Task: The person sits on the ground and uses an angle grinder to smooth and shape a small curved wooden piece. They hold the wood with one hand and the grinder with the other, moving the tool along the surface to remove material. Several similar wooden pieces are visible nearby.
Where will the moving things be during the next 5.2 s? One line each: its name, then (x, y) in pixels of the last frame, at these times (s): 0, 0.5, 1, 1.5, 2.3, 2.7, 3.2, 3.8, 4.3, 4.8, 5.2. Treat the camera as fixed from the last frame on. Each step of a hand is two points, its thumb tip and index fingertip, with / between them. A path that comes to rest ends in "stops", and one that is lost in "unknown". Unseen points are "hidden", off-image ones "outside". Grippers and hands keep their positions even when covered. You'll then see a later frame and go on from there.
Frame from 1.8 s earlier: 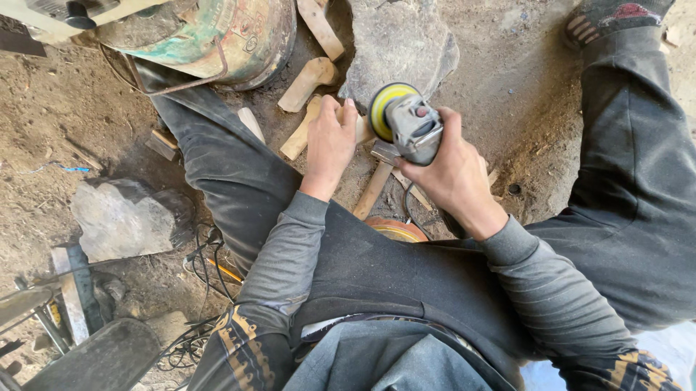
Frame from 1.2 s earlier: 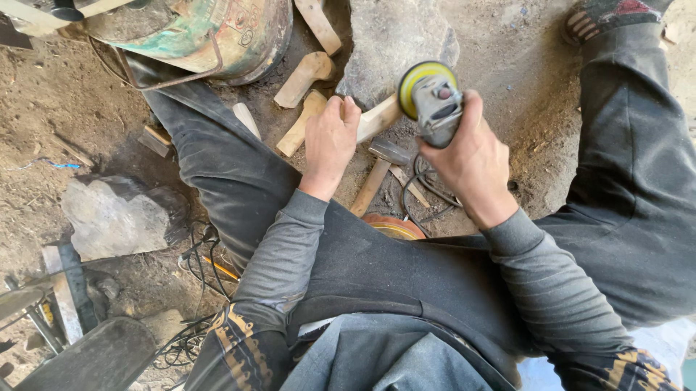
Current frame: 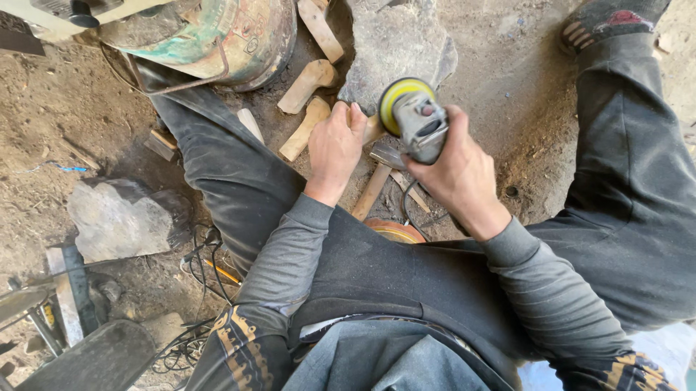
angle grinder: (424, 133) (452, 110) (419, 132) (444, 116) (453, 100) (409, 131) (454, 100) (421, 124) (439, 115) (432, 119) (410, 130)
curved wooden piece: (371, 128) (381, 122) (370, 126) (378, 118) (383, 113) (366, 122) (382, 111) (373, 115) (379, 113) (377, 116) (363, 120)
left hand: (358, 107)/(350, 121) (360, 107)/(350, 121) (360, 108)/(350, 121) (360, 108)/(349, 118) (361, 108)/(351, 118) (362, 109)/(351, 117) (362, 109)/(351, 118) (365, 110)/(352, 118) (366, 121)/(359, 110) (362, 120)/(366, 114) (367, 119)/(364, 114)
right hand: (411, 156)/(450, 106) (430, 139)/(478, 88) (406, 158)/(446, 108) (425, 143)/(472, 92) (431, 130)/(478, 79) (395, 161)/(437, 104) (430, 130)/(478, 80) (408, 150)/(448, 97) (420, 141)/(466, 89) (413, 147)/(457, 93) (398, 157)/(435, 104)

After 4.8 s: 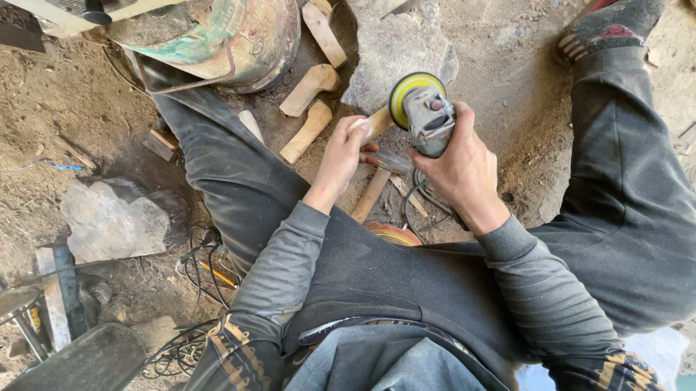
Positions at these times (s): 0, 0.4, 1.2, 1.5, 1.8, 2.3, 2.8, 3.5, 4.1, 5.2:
angle grinder: (432, 126) (411, 137) (415, 134) (410, 135) (424, 127) (420, 129) (450, 111) (414, 132) (406, 132) (412, 128)
curved wooden piece: (377, 123) (364, 126) (364, 122) (363, 125) (374, 118) (373, 117) (385, 110) (369, 120) (365, 125) (367, 120)
left hand: (363, 126)/(367, 120) (368, 125)/(365, 120) (364, 117)/(359, 118) (367, 118)/(366, 114) (371, 119)/(365, 114) (370, 118)/(365, 116) (370, 117)/(363, 114) (365, 119)/(361, 111) stops
right hand: (413, 153)/(457, 102) (398, 163)/(435, 112) (400, 161)/(439, 110) (395, 163)/(434, 111) (408, 155)/(449, 105) (407, 155)/(447, 105) (428, 136)/(476, 90) (400, 159)/(440, 106) (392, 160)/(431, 104) (398, 155)/(438, 103)

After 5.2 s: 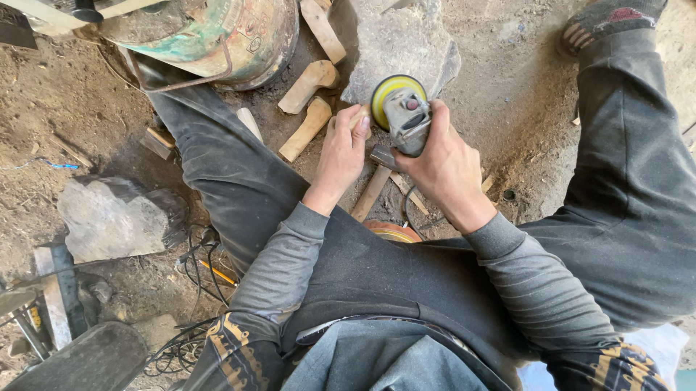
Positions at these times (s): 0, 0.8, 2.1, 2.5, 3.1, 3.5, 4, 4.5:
angle grinder: (410, 126) (436, 111) (452, 111) (461, 107) (421, 124) (511, 110) (556, 173) (521, 165)
curved wooden piece: (364, 117) (379, 107) (383, 104) (385, 102) (370, 109) (375, 103) (378, 91) (383, 135)
left hand: (365, 121)/(356, 106) (368, 125)/(354, 103) (368, 123)/(357, 106) (363, 119)/(356, 106) (362, 116)/(357, 107) (333, 103)/(360, 113) (375, 122)/(354, 101) (370, 154)/(387, 122)
right hand: (396, 153)/(436, 100) (414, 142)/(458, 90) (428, 136)/(478, 97) (433, 124)/(487, 86) (404, 148)/(448, 100) (483, 106)/(544, 70) (601, 154)/(546, 122) (553, 141)/(513, 131)

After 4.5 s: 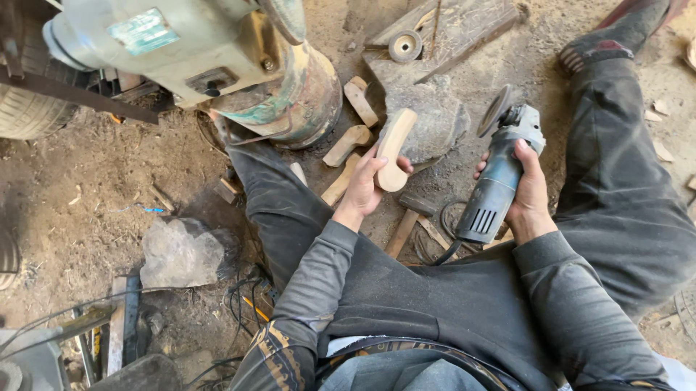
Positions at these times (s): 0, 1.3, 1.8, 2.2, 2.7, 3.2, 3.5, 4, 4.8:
angle grinder: (503, 168) (540, 218) (502, 191) (511, 171) (506, 159) (498, 154) (486, 149) (465, 154) (459, 152)
curved wooden piece: (394, 148) (329, 248) (328, 184) (343, 151) (377, 134) (395, 127) (389, 124) (389, 154) (388, 153)
left hand: (384, 159)/(397, 141) (296, 244)/(329, 226) (315, 185)/(319, 159) (322, 148)/(322, 138) (351, 135)/(353, 132) (385, 148)/(374, 141) (382, 147)/(367, 135) (377, 168)/(374, 161) (375, 164)/(373, 157)
right hand: (521, 143)/(494, 145) (588, 208)/(524, 190) (531, 177)/(493, 161) (540, 160)/(500, 154) (527, 154)/(499, 140) (512, 145)/(493, 130) (495, 144)/(480, 128) (479, 127)/(460, 132) (481, 129)/(446, 135)

